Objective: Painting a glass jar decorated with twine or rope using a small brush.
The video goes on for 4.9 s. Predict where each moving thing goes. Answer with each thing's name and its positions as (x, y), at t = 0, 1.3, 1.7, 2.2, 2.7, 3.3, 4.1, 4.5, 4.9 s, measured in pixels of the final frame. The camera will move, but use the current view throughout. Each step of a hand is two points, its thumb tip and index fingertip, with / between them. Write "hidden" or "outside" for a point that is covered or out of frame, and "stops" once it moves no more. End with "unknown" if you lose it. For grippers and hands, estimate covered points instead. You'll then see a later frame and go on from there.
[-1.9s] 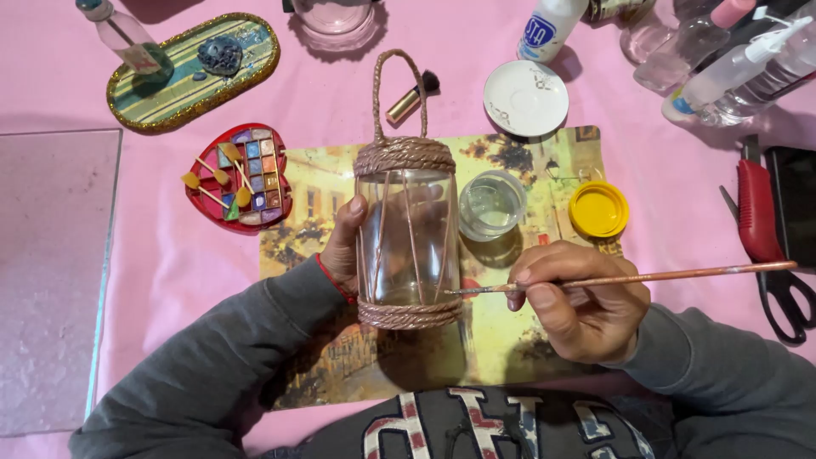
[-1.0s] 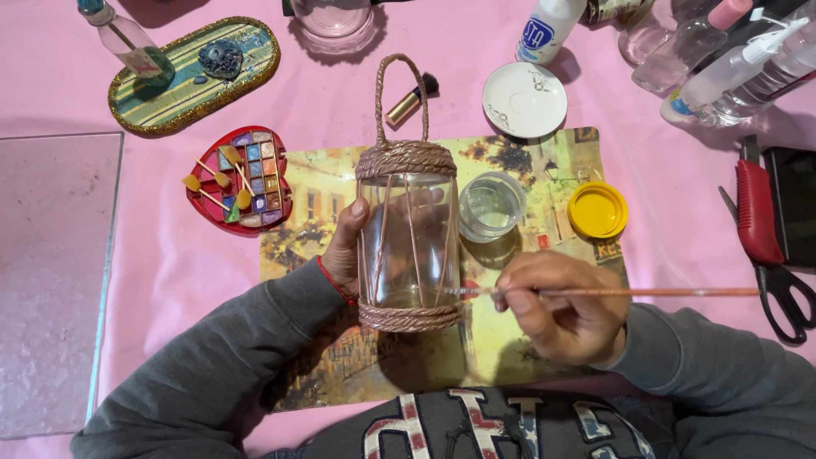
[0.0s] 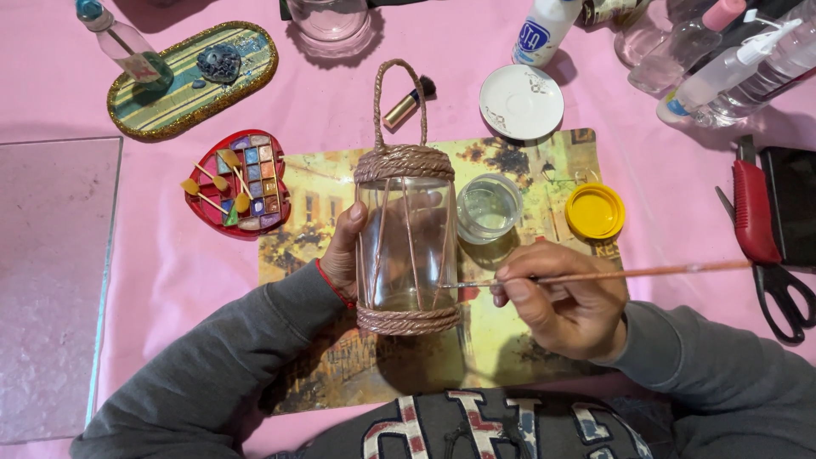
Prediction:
rope-decorated glass jar with handle: (405, 240) (399, 238) (399, 239) (402, 245) (405, 255) (407, 256) stops
thin orange-handled paintbrush: (594, 275) (591, 140) (558, 146) (592, 184) (601, 256) (594, 297) (607, 262) (606, 276) (613, 235)
left hand: (350, 211)/(429, 197) (347, 210)/(430, 198) (348, 211)/(434, 199) (350, 215)/(442, 201) (347, 220)/(436, 208) (348, 223)/(438, 209) (351, 223)/(454, 209) (349, 223)/(451, 212) (353, 227)/(459, 214)
right hand: (512, 283)/(506, 276) (538, 158)/(537, 171) (548, 145)/(533, 151) (578, 175)/(578, 187) (514, 270)/(522, 266) (503, 297)/(510, 292) (519, 258)/(525, 253) (516, 271)/(519, 268) (523, 223)/(533, 222)

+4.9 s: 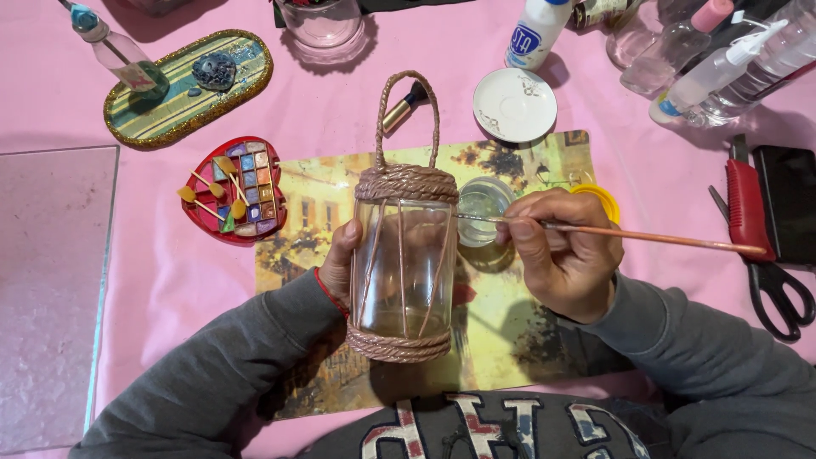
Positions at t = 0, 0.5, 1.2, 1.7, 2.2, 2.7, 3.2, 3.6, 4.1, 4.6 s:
thin orange-handled paintbrush: (609, 232) (610, 237) (609, 241) (613, 226) (613, 229) (607, 252) (613, 248) (609, 259) (593, 289) (587, 301)
left hand: (347, 228)/(454, 212) (348, 232)/(454, 216) (352, 232)/(455, 216) (350, 231)/(455, 217) (351, 232)/(452, 218) (348, 233)/(452, 216) (349, 232)/(452, 216) (350, 229)/(453, 213) (350, 220)/(433, 209) (359, 211)/(436, 207)
right hand: (518, 221)/(529, 219) (519, 224)/(530, 223) (513, 239)/(526, 237) (523, 216)/(529, 216) (519, 218)/(526, 221) (511, 243)/(520, 245) (519, 238)/(521, 241) (514, 256)/(514, 259) (497, 291)/(503, 289) (494, 308)/(501, 300)

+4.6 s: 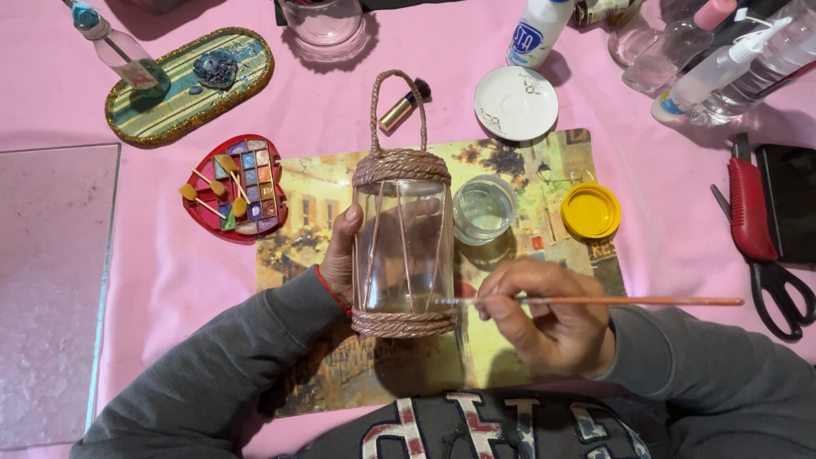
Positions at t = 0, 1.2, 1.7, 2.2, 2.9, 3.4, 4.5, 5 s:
rope-decorated glass jar with handle: (403, 244) (380, 203) (382, 210) (377, 187) (361, 185) (365, 186) (376, 223) (391, 215)
thin orange-handled paintbrush: (587, 300) (629, 164) (612, 175) (604, 182) (590, 193) (584, 195) (594, 113) (529, 140)
left hand: (358, 210)/(435, 205) (354, 262)/(386, 148) (342, 267)/(391, 154) (379, 267)/(291, 144) (343, 242)/(335, 123) (352, 241)/(362, 142) (331, 254)/(385, 179) (362, 227)/(387, 183)
right hand: (493, 307)/(501, 299) (585, 161)/(575, 143) (573, 174)/(557, 157) (567, 178)/(552, 166) (553, 195)/(537, 184) (544, 196)/(529, 188) (529, 145)/(534, 142) (495, 155)/(496, 158)

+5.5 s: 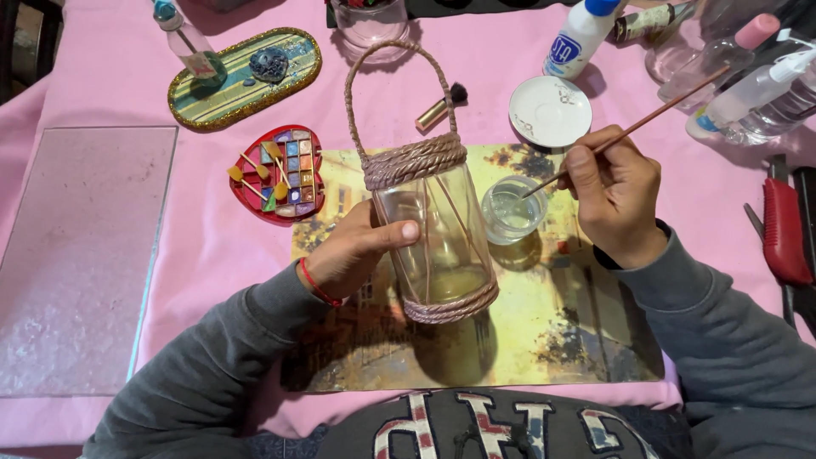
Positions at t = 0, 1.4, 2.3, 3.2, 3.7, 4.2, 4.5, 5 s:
rope-decorated glass jar with handle: (431, 229) (426, 230) (435, 243) (439, 251) (441, 258) (444, 263) stops
thin orange-handled paintbrush: (625, 133) (613, 120) (658, 136) (616, 298) (613, 292) (614, 284) (613, 275) (614, 268)
left hand: (416, 232)/(427, 207) (421, 218)/(422, 209) (422, 238)/(430, 241) (444, 246)/(434, 237) (453, 254)/(441, 242) (456, 259)/(446, 246) (460, 264)/(448, 250) (461, 264)/(446, 254)
right hand: (574, 144)/(561, 163) (582, 132)/(577, 140) (630, 138)/(619, 142) (521, 291)/(512, 284) (522, 278)/(514, 271) (521, 274)/(516, 267) (525, 256)/(522, 252) (524, 251)/(520, 244)

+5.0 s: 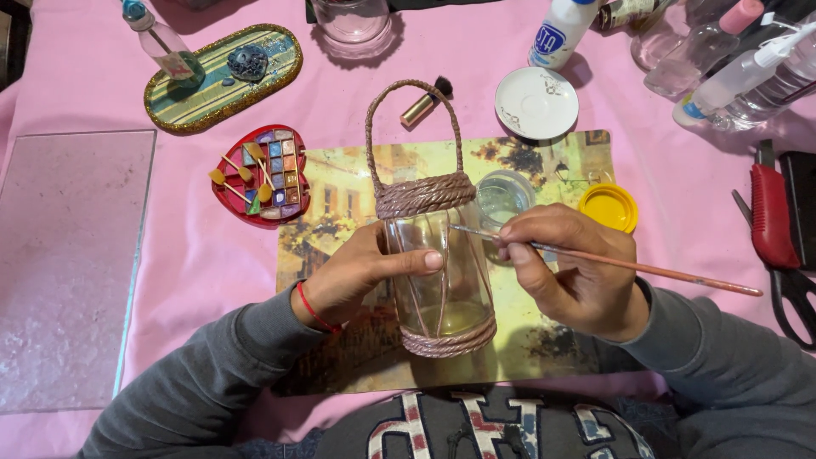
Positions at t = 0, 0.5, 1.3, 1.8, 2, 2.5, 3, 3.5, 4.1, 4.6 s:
rope-decorated glass jar with handle: (436, 264) (434, 257) (423, 241) (425, 244) (427, 248) (437, 263) stops
thin orange-handled paintbrush: (608, 260) (604, 283) (580, 304) (580, 302) (588, 282) (613, 254) (617, 258) (650, 264) (631, 273) (633, 273)
left hand: (452, 260)/(436, 248) (444, 252)/(431, 243) (429, 236)/(421, 235) (431, 240)/(420, 235) (441, 244)/(429, 235) (453, 264)/(433, 238) (459, 269)/(437, 238) (434, 266)/(433, 241) (428, 269)/(439, 249) (422, 263)/(441, 250)
right hand: (515, 244)/(511, 237) (510, 275)/(504, 268) (496, 305)/(486, 303) (494, 302)/(481, 298) (504, 284)/(485, 276) (522, 243)/(517, 240) (524, 244)/(522, 240) (555, 247)/(550, 240) (533, 256)/(527, 249) (529, 257)/(526, 252)

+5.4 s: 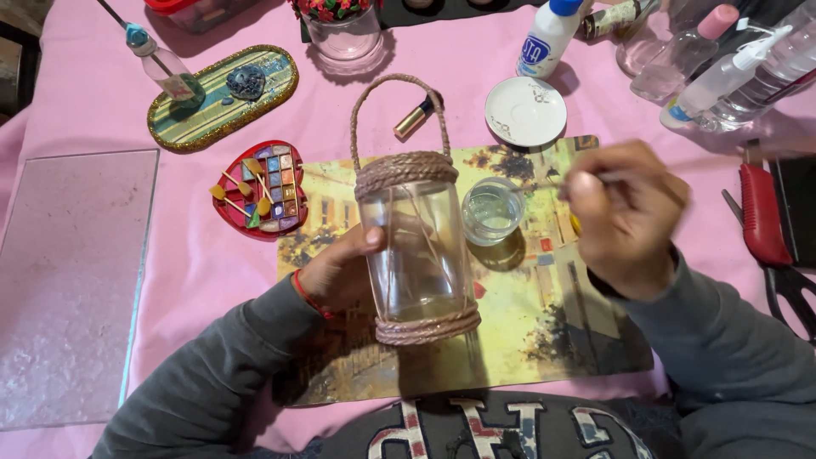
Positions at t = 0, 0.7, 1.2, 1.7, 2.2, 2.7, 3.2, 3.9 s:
rope-decorated glass jar with handle: (416, 247) (402, 236) (404, 238) (405, 239) (407, 240) (412, 242) (415, 246) (429, 267)
thin orange-handled paintbrush: (644, 170) (547, 146) (579, 134) (552, 128) (547, 140) (641, 261) (628, 268) (628, 267)
left hand: (375, 240)/(429, 232) (349, 227)/(409, 208) (352, 232)/(416, 215) (358, 233)/(405, 207) (360, 235)/(409, 211) (371, 238)/(417, 224) (376, 238)/(417, 218) (397, 258)/(433, 236)
right hand: (582, 181)/(577, 172) (511, 174)/(520, 180) (529, 161)/(530, 171) (533, 134)/(536, 148) (539, 139)/(533, 147) (546, 295)/(548, 275) (519, 291)/(526, 286) (522, 274)/(525, 267)

